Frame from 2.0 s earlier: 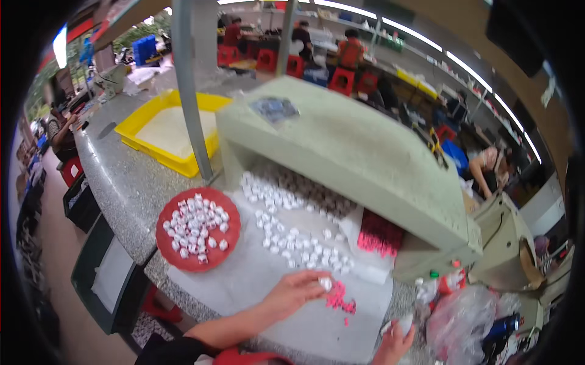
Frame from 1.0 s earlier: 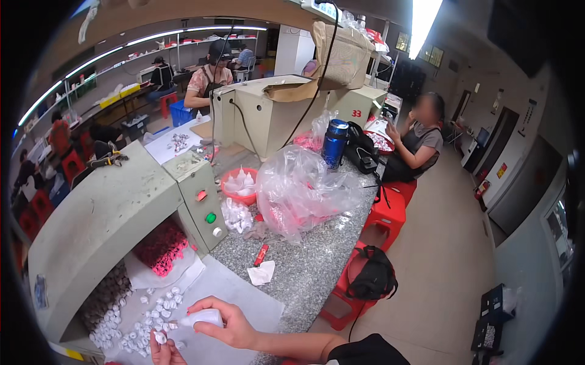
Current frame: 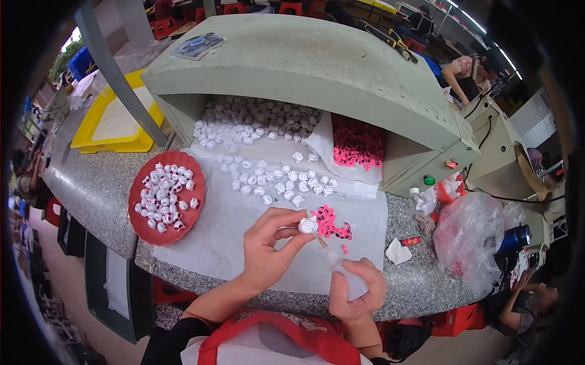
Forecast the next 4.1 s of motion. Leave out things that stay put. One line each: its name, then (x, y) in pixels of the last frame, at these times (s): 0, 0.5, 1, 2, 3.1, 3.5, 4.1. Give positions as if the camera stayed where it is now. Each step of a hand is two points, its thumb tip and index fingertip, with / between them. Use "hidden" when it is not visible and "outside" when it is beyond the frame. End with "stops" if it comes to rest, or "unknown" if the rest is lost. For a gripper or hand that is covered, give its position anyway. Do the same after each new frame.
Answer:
translucent glue bottle: (348, 277) (343, 278) (342, 280) (346, 281) (343, 280) (340, 278) (337, 241)
white plastic figurine head: (308, 225) (308, 227) (307, 227) (300, 227) (294, 228) (296, 228) (295, 222)
left hand: (306, 237)/(304, 213) (305, 239)/(303, 217) (304, 238)/(302, 218) (295, 241)/(296, 216) (290, 240)/(291, 217) (290, 241)/(292, 217) (291, 231)/(292, 211)
right hand: (335, 271)/(349, 261) (332, 273)/(344, 262) (328, 271)/(342, 263) (332, 275)/(344, 266) (330, 272)/(339, 263) (327, 270)/(336, 260) (325, 240)/(333, 232)

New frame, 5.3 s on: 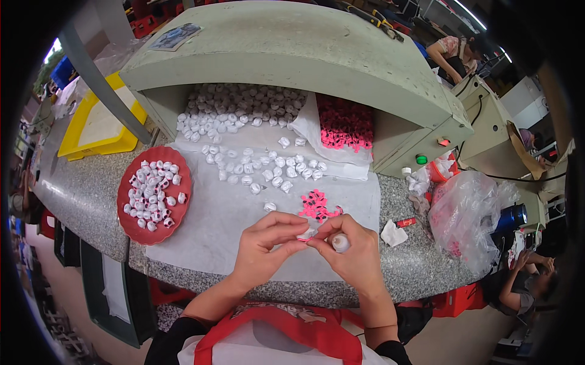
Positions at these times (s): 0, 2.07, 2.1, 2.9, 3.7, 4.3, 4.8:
translucent glue bottle: (340, 243) (335, 240) (336, 240) (302, 234) (397, 210) (444, 264) (355, 241)
white plastic figurine head: (255, 188) (255, 188) (255, 188) (256, 190) hidden hidden (298, 223)
left hand: (300, 245)/(307, 225) (299, 246)/(298, 232) (299, 247)/(298, 233) (261, 194)/(260, 185) (334, 244)/(339, 233) (390, 258)/(398, 246) (283, 225)/(297, 206)
right hand: (314, 241)/(326, 229) (306, 243)/(309, 228) (307, 243)/(310, 229) (286, 237)/(297, 222) (409, 212)/(402, 204) (453, 267)/(451, 256) (351, 241)/(356, 224)

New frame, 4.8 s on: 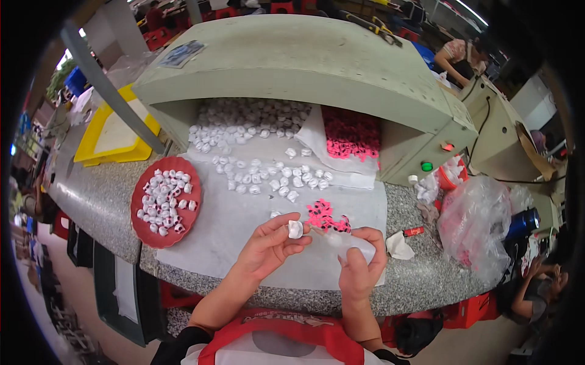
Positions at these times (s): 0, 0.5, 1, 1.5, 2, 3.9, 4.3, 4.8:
translucent glue bottle: (355, 247) (346, 260) (328, 272) (332, 271) (327, 271) (333, 275) (332, 276) (350, 248)
white plastic figurine head: (295, 229) (279, 217) (280, 223) (279, 224) (277, 224) (277, 230) (279, 229) (276, 222)
left hand: (284, 231)/(298, 213) (281, 228)/(286, 204) (284, 237)/(280, 212) (284, 237)/(278, 212) (283, 236)/(277, 213) (279, 244)/(278, 218) (280, 243)/(279, 217) (280, 236)/(278, 213)
right hand: (350, 248)/(355, 231) (340, 265)/(351, 245) (316, 269)/(330, 256) (320, 268)/(329, 255) (313, 265)/(326, 253) (323, 268)/(330, 259) (319, 270)/(325, 260) (340, 245)/(341, 234)

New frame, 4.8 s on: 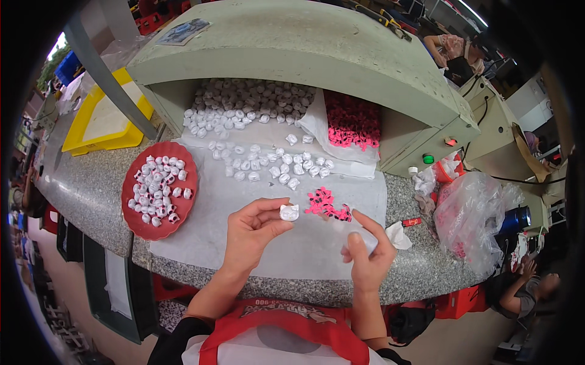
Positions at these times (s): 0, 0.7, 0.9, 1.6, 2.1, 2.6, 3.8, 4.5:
translucent glue bottle: (359, 240) (329, 225) (348, 226) (343, 236) (343, 240) (342, 251) (324, 233) (334, 226)
white plastic figurine head: (289, 213) (284, 210) (277, 208) (301, 224) (307, 233) (306, 238) (292, 234) hidden
small pink and black insert: hidden hidden hidden (305, 224) (307, 239) hidden hidden hidden
left hand: (288, 226)/(286, 202) (283, 221)/(280, 201) (278, 220)/(276, 200) (299, 234)/(298, 214) (299, 241)/(306, 225) (301, 245)/(307, 228) (287, 244)/(284, 231) (276, 200)/(286, 194)
right hand: (349, 237)/(350, 226) (321, 224)/(326, 220) (332, 224)/(336, 221) (312, 234)/(316, 228) (319, 242)/(324, 237) (313, 246)/(318, 233) (292, 236)/(296, 230) (323, 230)/(336, 212)

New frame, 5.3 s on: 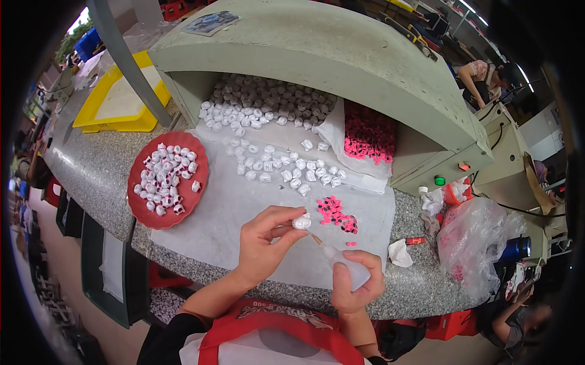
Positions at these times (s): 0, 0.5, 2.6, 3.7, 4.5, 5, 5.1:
translucent glue bottle: (348, 268) (347, 266) (351, 271) (377, 249) (388, 245) (363, 252) (360, 265)
white plastic figurine head: (302, 222) (301, 224) (298, 228) (293, 223) (316, 251) (313, 233) (316, 235)
crumpled white tissue: (399, 254) (399, 254) (399, 254) (399, 254) (381, 229) (410, 248) (410, 248)
small pink and black insert: (351, 244) (351, 244) (351, 244) (351, 244) (351, 244) (337, 250) (333, 252)
left hand: (300, 232)/(299, 208) (300, 236)/(299, 213) (295, 240)/(297, 217) (286, 231)/(293, 211) (310, 251)/(318, 232) (309, 244)/(312, 222) (312, 245)/(315, 224)
right hand: (340, 265)/(349, 254) (335, 261)/(345, 251) (338, 264)/(347, 256) (377, 252)/(383, 242) (382, 240)/(388, 238) (347, 248)/(350, 242) (336, 254)/(339, 248)

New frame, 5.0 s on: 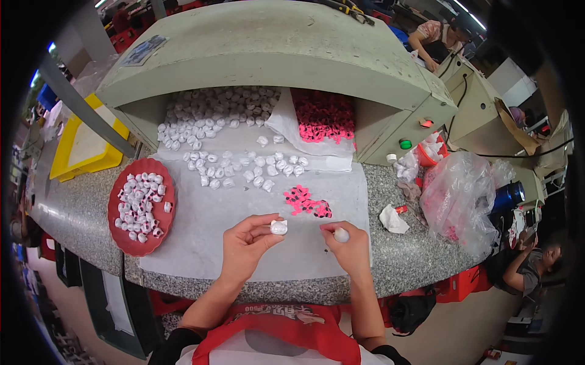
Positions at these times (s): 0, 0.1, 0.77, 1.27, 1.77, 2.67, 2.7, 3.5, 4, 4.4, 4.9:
translucent glue bottle: (341, 235) (336, 249) (320, 243) (322, 245) (321, 240) (313, 242) (312, 242) (295, 235) (288, 232) (305, 228) (321, 259)
white plastic figurine head: (279, 227) (282, 228) (284, 234) (286, 238) (285, 235) (283, 246) (282, 246) (266, 237) hidden hidden hidden
white plastic figurine head: (229, 182) (229, 182) (229, 182) (229, 182) (229, 182) (229, 182) (229, 182) (229, 182) (242, 194) (257, 206) (266, 222)
left hand: (279, 238)/(277, 216) (282, 239)/(279, 217) (279, 246)/(281, 227) (283, 244)/(287, 230) (282, 240)/(285, 227) (278, 254)/(276, 242) (278, 254)/(275, 242) (263, 245)/(261, 235) (217, 187)/(217, 176) (249, 212)/(257, 195) (269, 236)/(262, 210)
right hand: (323, 234)/(326, 227) (309, 243)/(310, 236) (292, 243)/(297, 236) (295, 243)/(296, 232) (293, 240)/(296, 229) (282, 253)/(291, 238) (282, 252)/(290, 238) (268, 238)/(273, 234) (270, 231)/(275, 223) (297, 233)/(311, 211) (313, 259)/(319, 245)

